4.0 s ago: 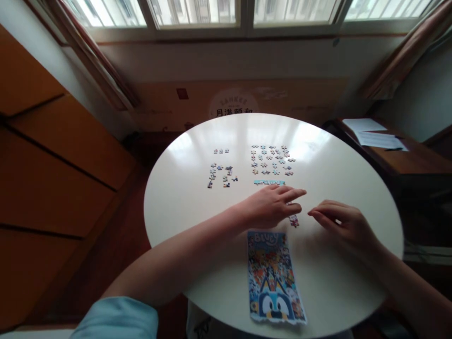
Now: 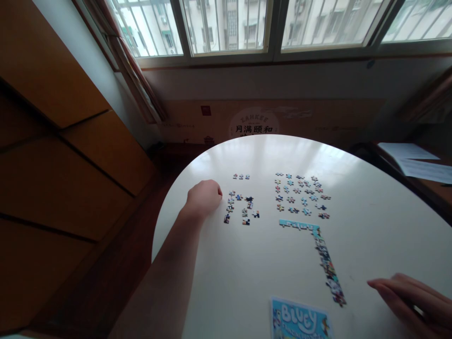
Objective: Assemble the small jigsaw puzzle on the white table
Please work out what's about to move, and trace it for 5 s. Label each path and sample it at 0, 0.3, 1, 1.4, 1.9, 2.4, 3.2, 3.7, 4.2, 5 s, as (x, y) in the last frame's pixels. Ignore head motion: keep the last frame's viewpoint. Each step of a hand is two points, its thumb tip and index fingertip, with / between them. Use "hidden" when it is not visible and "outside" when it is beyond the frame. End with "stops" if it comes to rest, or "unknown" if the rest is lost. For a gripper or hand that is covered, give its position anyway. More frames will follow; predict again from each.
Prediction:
dark corner jigsaw piece: (227, 219) (227, 219) (233, 218) (234, 217) (285, 250) (350, 282) (347, 301) stops
left hand: (216, 199)/(220, 201) (217, 217)/(223, 218) (230, 224)/(228, 219) (229, 222)/(230, 218) (285, 256)/(278, 244) (350, 293)/(347, 280) (336, 287)/(346, 291) (346, 298)/(354, 303) (342, 293)/(348, 300) (326, 261)/(346, 276)

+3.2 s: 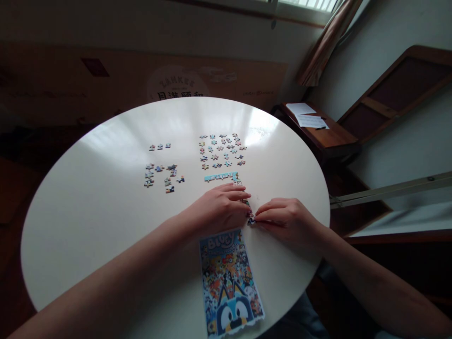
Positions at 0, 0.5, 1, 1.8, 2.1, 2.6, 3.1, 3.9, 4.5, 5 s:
left hand: (244, 216)/(252, 215) (249, 219)/(255, 220) (247, 218)/(252, 220) (237, 200)/(250, 204) (231, 199)/(248, 204) (130, 140)/(122, 130) (109, 154)/(120, 152) (129, 158)/(136, 154) (126, 147)/(131, 147) (148, 156)/(153, 161)
right hand: (259, 224)/(255, 225) (258, 223)/(252, 222) (258, 221)/(252, 221) (264, 211)/(258, 211) (259, 220)/(253, 220) (257, 205)/(247, 200) (227, 150)/(222, 151) (250, 147)/(248, 170) (249, 145)/(242, 164) (242, 150)/(239, 163)

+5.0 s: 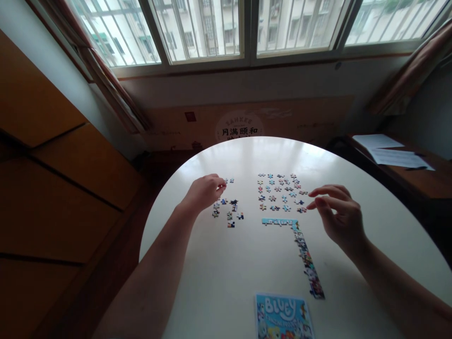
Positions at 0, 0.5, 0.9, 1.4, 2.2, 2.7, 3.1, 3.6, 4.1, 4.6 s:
left hand: (223, 187)/(224, 190) (210, 209)/(202, 212) (202, 216)/(202, 217) (213, 214)/(202, 219) (212, 220)/(214, 217) (212, 220)/(215, 218) (210, 219)/(211, 217) (216, 184)/(215, 186) (207, 188)/(209, 189) (213, 199)/(215, 199)
right hand: (315, 200)/(309, 211) (309, 204)/(306, 212) (305, 208)/(305, 214) (309, 202)/(307, 213) (317, 199)/(315, 211) (318, 200)/(314, 214) (317, 202)/(314, 216) (309, 211)/(307, 223) (305, 210)/(303, 220) (306, 209)/(304, 219)

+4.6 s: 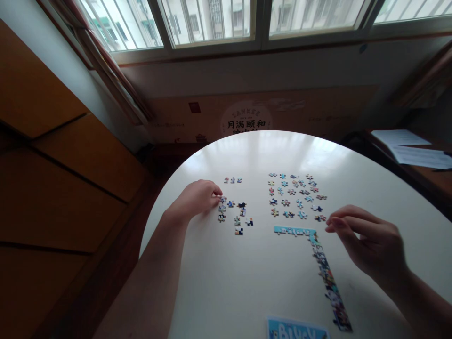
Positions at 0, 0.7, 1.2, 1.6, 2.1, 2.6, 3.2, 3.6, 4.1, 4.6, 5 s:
pale blue multicolored jigsaw piece: (223, 200) (226, 199) (226, 201) (247, 236) (247, 245) stops
left hand: (219, 200)/(221, 200) (222, 201)/(224, 199) (224, 201)/(224, 200) (242, 236)/(244, 238) (225, 202)/(224, 205) (224, 198)/(227, 203) (219, 185)/(221, 184) (225, 183)/(224, 176) (226, 181)/(226, 178) (232, 186)/(238, 184) (230, 184)/(235, 178)

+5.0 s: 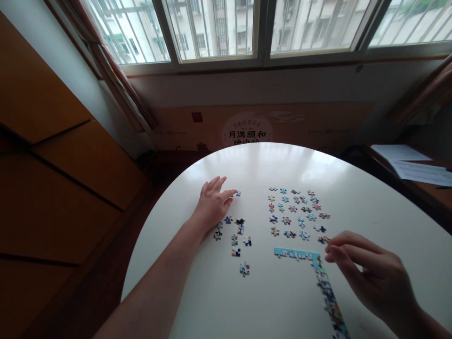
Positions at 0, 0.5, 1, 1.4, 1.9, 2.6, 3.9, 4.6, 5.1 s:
light blue edge jigsaw piece: (238, 194) (243, 203) (246, 205) (281, 252) (282, 256) (280, 255) (281, 256) stops
left hand: (229, 198)/(235, 191) (241, 206)/(240, 204) (243, 206)/(243, 207) (279, 254)/(278, 253) (279, 256)/(276, 255) (278, 249)/(285, 253) (277, 250)/(284, 255) stops
right hand: (332, 252)/(331, 265) (335, 249)/(333, 265) (338, 248)/(335, 265) (317, 254)/(317, 267) (299, 261)/(299, 269) (288, 263)/(284, 261) (286, 257)/(284, 259) stops

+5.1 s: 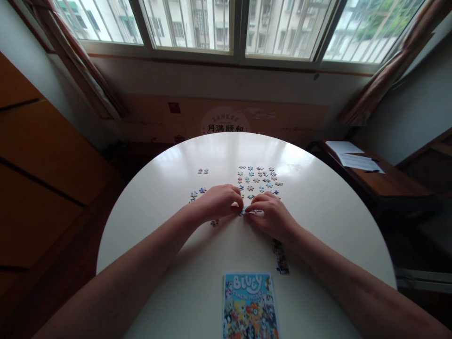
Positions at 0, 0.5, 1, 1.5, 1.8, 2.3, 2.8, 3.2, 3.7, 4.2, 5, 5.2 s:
pastel edge jigsaw piece: (200, 170) (200, 170) (200, 170) (200, 170) (200, 170) (203, 171) (204, 172) (204, 173) (210, 184) (195, 183) (193, 187) hidden
left hand: (238, 209)/(242, 213) (239, 210)/(243, 216) (218, 169)/(224, 169) (188, 172)/(193, 169) (199, 174)/(198, 174) (203, 173)/(198, 173) (204, 172)/(198, 172) (201, 175)/(199, 175) (207, 184)/(205, 184) (192, 183)/(190, 184) (201, 195)/(203, 195) (201, 194)/(203, 192)
right hand: (248, 213)/(245, 214) (262, 199)/(260, 202) (270, 191)/(268, 193) (276, 191)/(275, 190) (285, 179)/(284, 178) (273, 189)/(272, 191) (275, 189)/(274, 190) (275, 189)/(274, 190) (274, 192)/(274, 193) (272, 194)/(271, 195) stops

